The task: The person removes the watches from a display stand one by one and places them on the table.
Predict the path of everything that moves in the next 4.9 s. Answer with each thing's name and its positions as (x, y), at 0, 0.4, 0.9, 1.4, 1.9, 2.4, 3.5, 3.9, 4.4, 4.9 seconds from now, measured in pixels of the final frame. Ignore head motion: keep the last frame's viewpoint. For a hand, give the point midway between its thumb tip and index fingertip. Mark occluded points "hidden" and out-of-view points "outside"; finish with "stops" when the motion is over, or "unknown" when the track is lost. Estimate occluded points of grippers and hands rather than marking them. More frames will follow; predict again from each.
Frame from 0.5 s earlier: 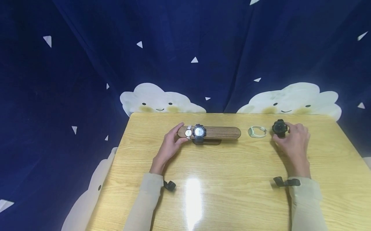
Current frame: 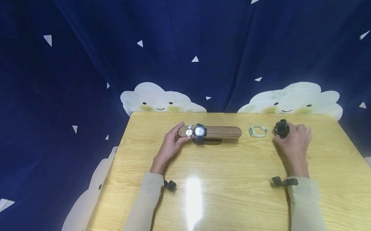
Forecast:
right hand: (283, 130) (282, 131) (282, 131) (282, 132) (271, 126) (255, 128) (241, 132) (234, 132) stops

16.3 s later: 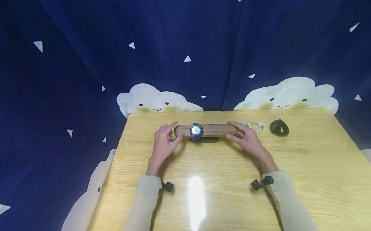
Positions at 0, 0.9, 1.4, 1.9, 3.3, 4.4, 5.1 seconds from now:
chunky dark blue digital watch: (197, 131) (197, 131) (197, 131) (196, 131) (194, 131) (190, 130) (187, 130)
left hand: (182, 127) (191, 131) (194, 132) (197, 133) (196, 132) (191, 132) (188, 131)

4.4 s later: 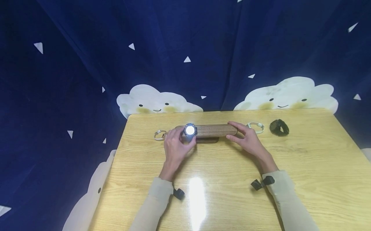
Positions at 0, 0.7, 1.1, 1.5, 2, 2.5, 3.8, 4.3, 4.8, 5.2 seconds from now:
chunky dark blue digital watch: (190, 130) (187, 130) (185, 130) (184, 129) (182, 130) (181, 130) (175, 132) (171, 130) (163, 129) (158, 128)
left hand: (191, 132) (188, 132) (186, 131) (185, 131) (183, 131) (182, 131) (176, 133) (172, 132) (164, 130) (159, 130)

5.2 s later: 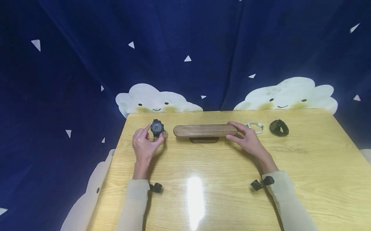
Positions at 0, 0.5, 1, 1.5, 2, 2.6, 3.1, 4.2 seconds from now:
chunky dark blue digital watch: (157, 128) (151, 128) (142, 129) (138, 131) (140, 133) (143, 133) (145, 133) (140, 130)
left hand: (158, 130) (151, 130) (143, 131) (139, 132) (141, 134) (143, 134) (146, 135) (162, 128)

